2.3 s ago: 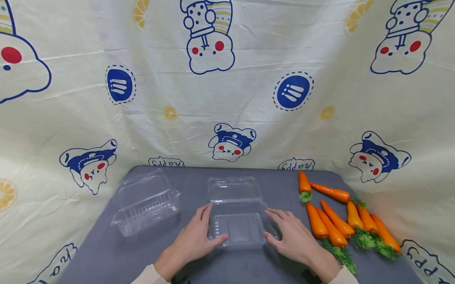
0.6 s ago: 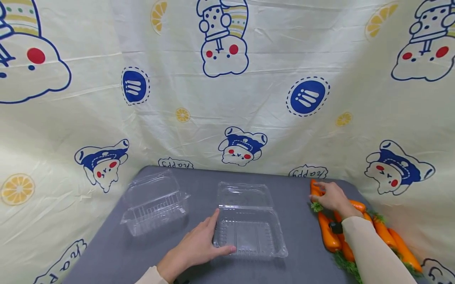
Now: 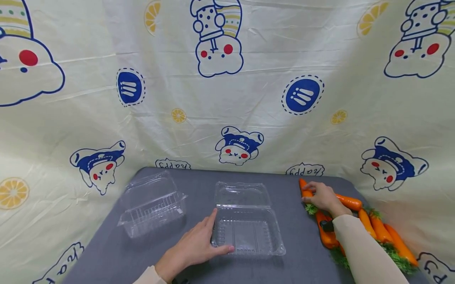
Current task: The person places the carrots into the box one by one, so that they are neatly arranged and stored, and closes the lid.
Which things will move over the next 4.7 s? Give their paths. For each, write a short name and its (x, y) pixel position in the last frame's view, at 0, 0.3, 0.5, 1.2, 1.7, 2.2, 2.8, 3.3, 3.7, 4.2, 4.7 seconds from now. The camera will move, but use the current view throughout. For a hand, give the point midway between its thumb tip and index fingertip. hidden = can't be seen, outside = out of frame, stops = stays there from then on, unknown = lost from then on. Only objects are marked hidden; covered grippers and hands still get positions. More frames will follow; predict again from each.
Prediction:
orange toy carrot with green leaves: (306, 192) (304, 193) (304, 192) (302, 190) (298, 192) (293, 193) (281, 195) (271, 198) (263, 202) (253, 211) (247, 219)
right hand: (309, 193) (308, 193) (307, 192) (304, 189) (299, 191) (293, 194) (282, 197) (275, 203) (267, 201) (257, 207) (253, 216)

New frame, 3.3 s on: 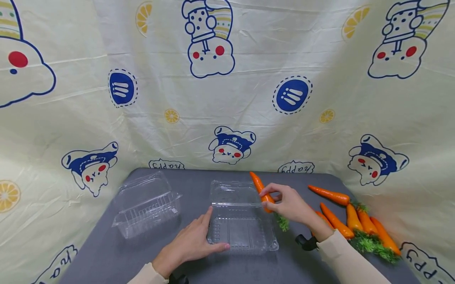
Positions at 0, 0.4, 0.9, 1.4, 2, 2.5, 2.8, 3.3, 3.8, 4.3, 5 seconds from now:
orange toy carrot with green leaves: (264, 195) (255, 199) (246, 208) (240, 216) (240, 229) (239, 237) (239, 240) stops
right hand: (268, 199) (260, 198) (250, 204) (246, 213) (245, 227) (245, 235) (247, 238) (248, 239) (249, 235) (253, 229) (264, 219)

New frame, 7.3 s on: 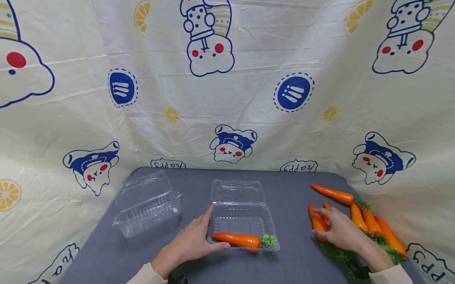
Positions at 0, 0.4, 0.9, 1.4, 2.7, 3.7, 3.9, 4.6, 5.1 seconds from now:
orange toy carrot with green leaves: (318, 226) (315, 224) (312, 225) (308, 225) (298, 222) (285, 205) (283, 201) (261, 191) (250, 190)
right hand: (317, 220) (315, 221) (311, 222) (308, 223) (298, 221) (286, 204) (284, 200) (265, 190) (255, 188)

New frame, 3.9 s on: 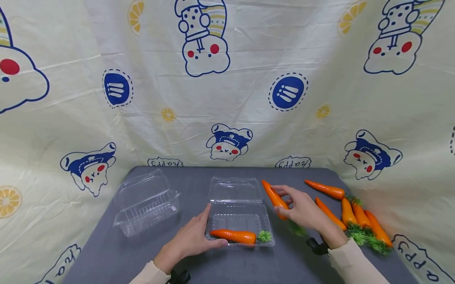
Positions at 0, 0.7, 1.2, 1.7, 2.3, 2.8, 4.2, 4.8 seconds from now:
orange toy carrot with green leaves: (279, 203) (259, 194) (248, 192) (240, 196) (237, 205) (237, 212) (237, 225) (237, 224)
right hand: (279, 197) (261, 188) (251, 186) (243, 191) (241, 201) (240, 209) (244, 223) (245, 221)

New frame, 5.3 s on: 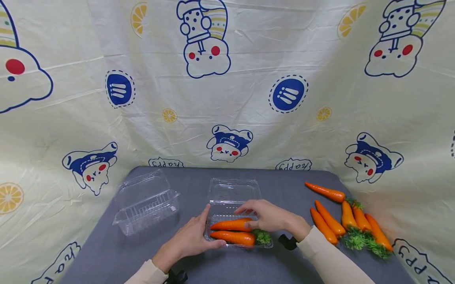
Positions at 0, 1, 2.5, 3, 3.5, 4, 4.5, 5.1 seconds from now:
orange toy carrot with green leaves: (324, 228) (324, 228) (324, 228) (324, 228) (318, 226) (313, 227) (310, 227) (307, 228)
right hand: (247, 217) (265, 210) (304, 210) (317, 217) (318, 222) (315, 225) (311, 225) (308, 225)

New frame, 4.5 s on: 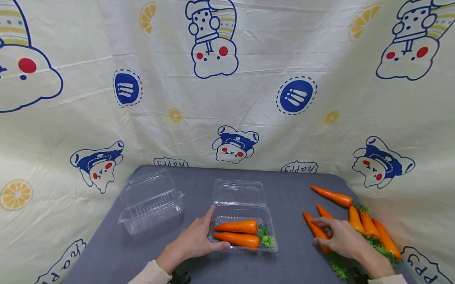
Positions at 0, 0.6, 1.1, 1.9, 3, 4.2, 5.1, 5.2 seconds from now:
orange toy carrot with green leaves: (318, 234) (316, 233) (309, 228) (298, 216) (282, 207) (253, 189) (244, 199) (244, 202)
right hand: (317, 229) (314, 229) (308, 223) (297, 212) (281, 202) (257, 189) (247, 198) (247, 200)

